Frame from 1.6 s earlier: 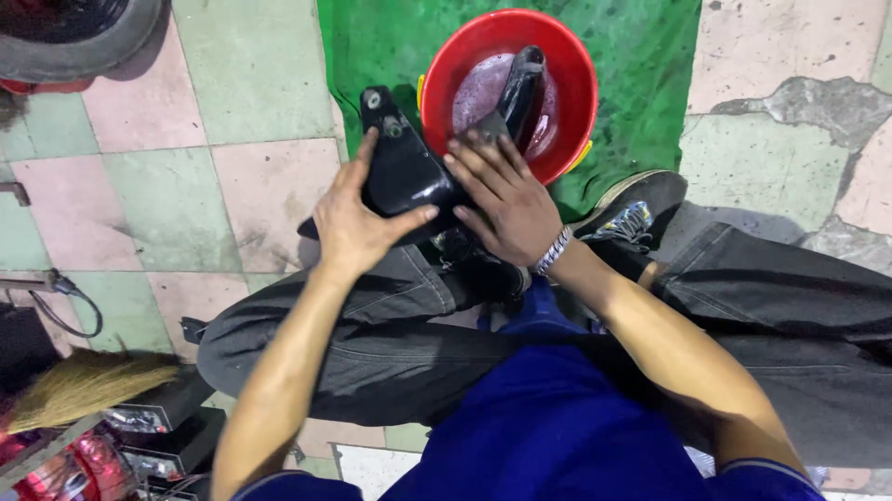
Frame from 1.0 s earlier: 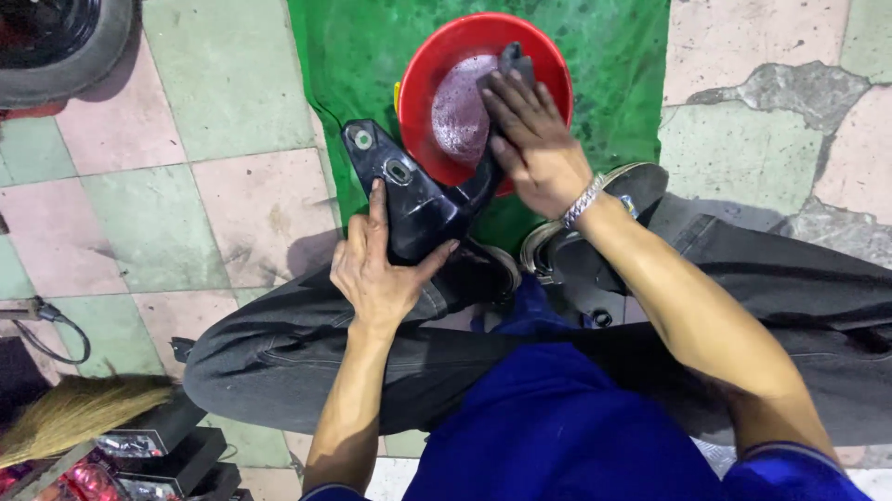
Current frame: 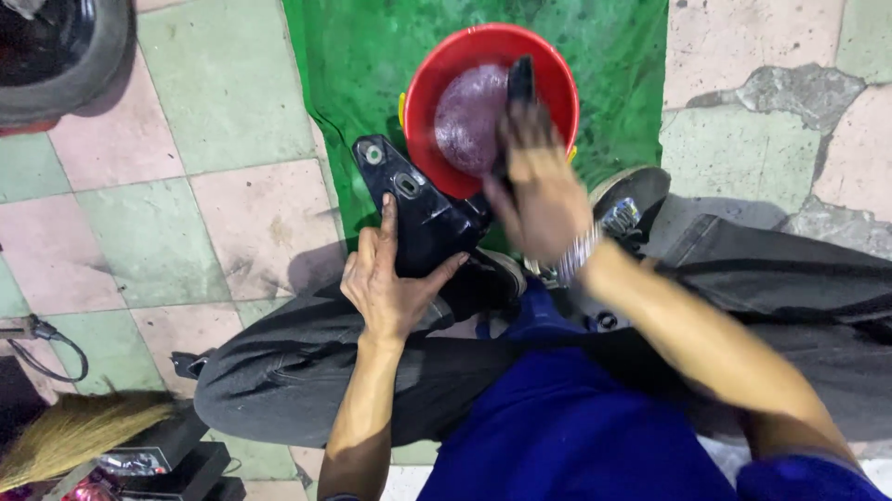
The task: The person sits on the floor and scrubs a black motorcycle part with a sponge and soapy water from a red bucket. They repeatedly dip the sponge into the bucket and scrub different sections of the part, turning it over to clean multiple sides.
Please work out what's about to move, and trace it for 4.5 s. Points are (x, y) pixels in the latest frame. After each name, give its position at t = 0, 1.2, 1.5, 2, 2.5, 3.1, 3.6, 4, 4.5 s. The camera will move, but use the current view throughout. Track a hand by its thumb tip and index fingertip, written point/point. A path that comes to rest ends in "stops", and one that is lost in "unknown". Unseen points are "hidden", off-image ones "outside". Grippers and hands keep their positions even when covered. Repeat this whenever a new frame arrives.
right hand: (488, 185)/(508, 115) (494, 123)/(534, 66) (495, 131)/(533, 75) (491, 151)/(529, 86) (494, 143)/(533, 77) (492, 154)/(534, 83) (491, 139)/(533, 74) (491, 121)/(534, 56) (496, 148)/(536, 82)

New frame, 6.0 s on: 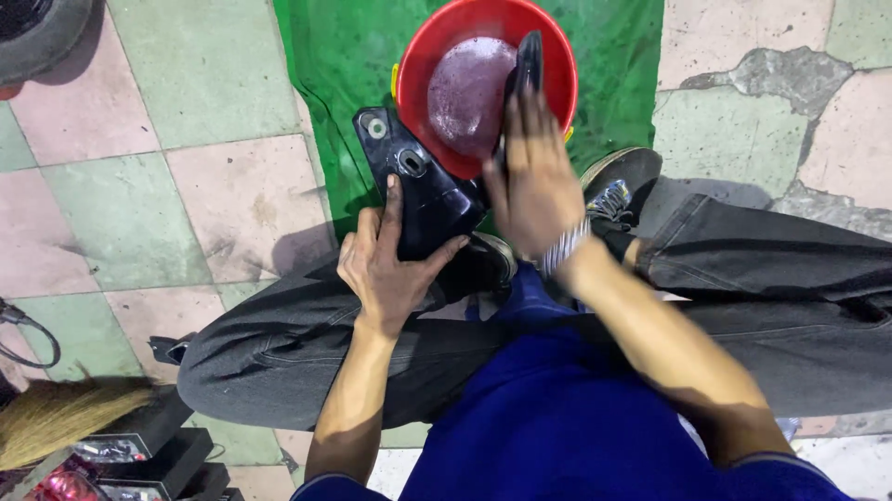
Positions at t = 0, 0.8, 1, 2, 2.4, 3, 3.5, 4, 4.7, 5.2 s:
black motorcycle fender: (460, 200) (451, 195) (453, 193) (441, 197) (415, 187) (427, 191) (430, 188) stops
dark gray scrubbing sponge: hidden hidden hidden hidden hidden (466, 131) (490, 73) (463, 142) (465, 145) (483, 116)
left hand: (464, 241)/(392, 178) (456, 232)/(380, 175) (457, 232)/(380, 174) (441, 235)/(355, 173) (420, 228)/(330, 169) (432, 230)/(348, 168) (433, 229)/(350, 168) (435, 231)/(351, 170) (440, 230)/(359, 171) (441, 233)/(362, 170)
right hand: (492, 149)/(525, 83) (490, 198)/(493, 135) (497, 169)/(499, 104) (529, 120)/(505, 69) (477, 113)/(485, 103) (465, 175)/(450, 153) (481, 163)/(460, 117) (473, 205)/(456, 141) (462, 230)/(443, 162) (470, 216)/(452, 148)

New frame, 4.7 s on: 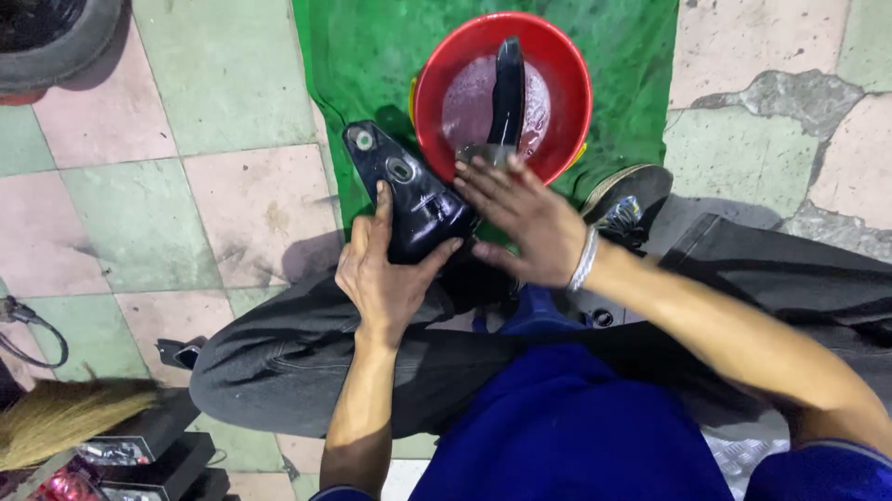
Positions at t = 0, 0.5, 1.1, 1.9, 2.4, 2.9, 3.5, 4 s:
dark gray scrubbing sponge: (485, 157) (504, 130) (506, 111) (483, 162) (508, 102) (512, 45) hidden hidden
left hand: (456, 239)/(381, 178) (456, 243)/(383, 178) (457, 237)/(383, 174) (458, 239)/(382, 175) (459, 244)/(387, 179) (459, 247)/(391, 184) (466, 244)/(398, 181) (466, 242)/(397, 180)
right hand: (478, 240)/(463, 173) (487, 227)/(472, 160) (498, 212)/(488, 147) (484, 246)/(475, 171) (510, 183)/(499, 115) (484, 99)/(512, 46) (486, 117)/(531, 49) (489, 114)/(528, 53)

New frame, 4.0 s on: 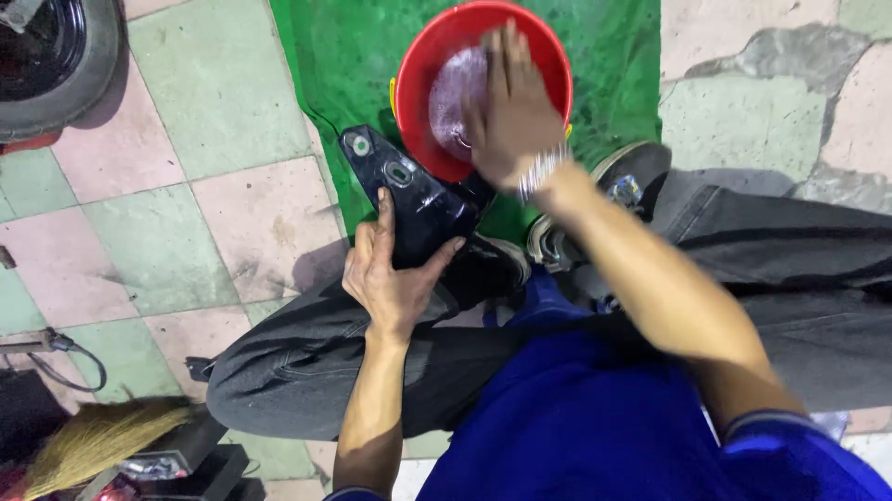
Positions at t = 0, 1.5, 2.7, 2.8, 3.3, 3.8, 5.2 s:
black motorcycle fender: (456, 206) (455, 205) (442, 201) (443, 201) (447, 204) (441, 202) (425, 202)
dark gray scrubbing sponge: hidden hidden (468, 173) (465, 176) (469, 193) hidden hidden
right hand: (469, 113)/(501, 48) (487, 92)/(520, 24) (476, 236)/(465, 166) (475, 235)/(468, 162) (485, 222)/(459, 179) (470, 203)/(444, 168) (444, 201)/(438, 158)

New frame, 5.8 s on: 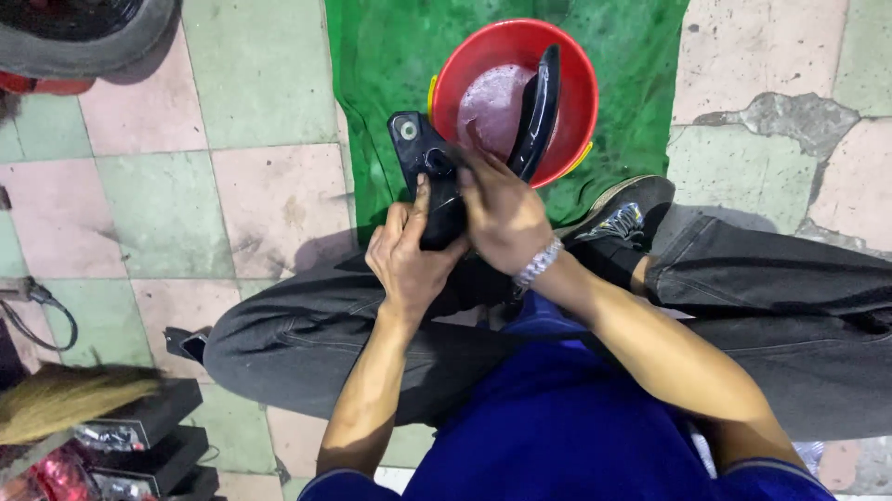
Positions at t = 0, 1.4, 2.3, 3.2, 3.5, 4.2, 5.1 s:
black motorcycle fender: (449, 202) (474, 188) (475, 192) (480, 198) (476, 197) (483, 201) (448, 195)
dark gray scrubbing sponge: hidden (488, 205) (503, 181) (503, 172) (532, 118) (539, 110) (491, 158)
left hand: (469, 232)/(429, 170) (472, 229)/(416, 161) (472, 228)/(416, 162) (472, 232)/(420, 166) (471, 234)/(419, 167) (474, 236)/(421, 173) (438, 228)/(373, 171)
right hand: (460, 164)/(454, 127) (508, 236)/(496, 190) (523, 209)/(496, 172) (533, 184)/(526, 172) (546, 145)/(528, 100) (554, 129)/(537, 84) (512, 131)/(520, 127)

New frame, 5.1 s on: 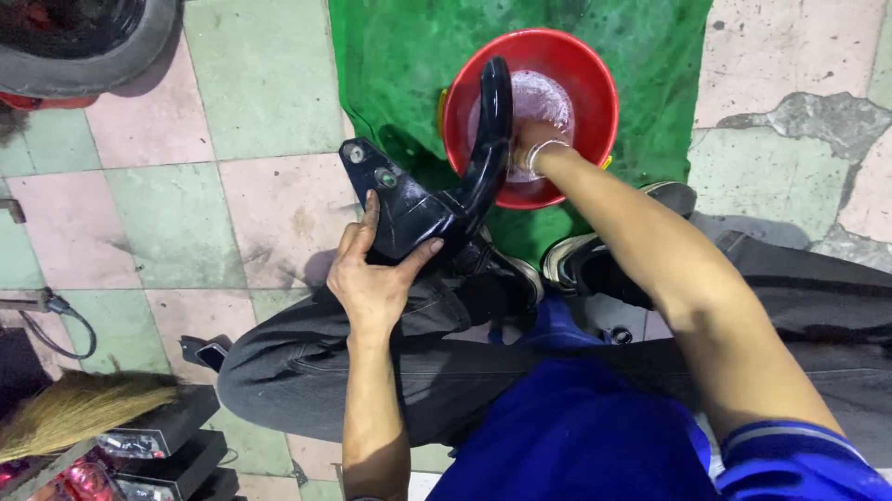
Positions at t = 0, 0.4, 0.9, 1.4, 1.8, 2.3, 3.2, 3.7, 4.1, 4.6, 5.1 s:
black motorcycle fender: (446, 212) (442, 210) (451, 211) (450, 217) (457, 220) (457, 214) (491, 150) stops
dark gray scrubbing sponge: (489, 172) (468, 193) (493, 92) (495, 121) (509, 94) (510, 105) hidden hidden hidden (525, 126) (534, 135)
left hand: (437, 245)/(370, 189) (435, 240)/(369, 188) (444, 247)/(380, 192) (448, 252)/(382, 198) (453, 253)/(389, 199) (452, 247)/(387, 193) (477, 250)/(414, 163) (487, 241)/(414, 179) stops
right hand: (512, 136)/(520, 132) (493, 219)/(466, 197) (520, 145)/(488, 142) (516, 127)/(494, 97) (523, 132)/(499, 96) (520, 167)/(501, 141) (475, 217)/(448, 187) (511, 190)/(493, 176) (530, 161)/(527, 111) (533, 157)/(533, 111) (527, 154)/(544, 115)

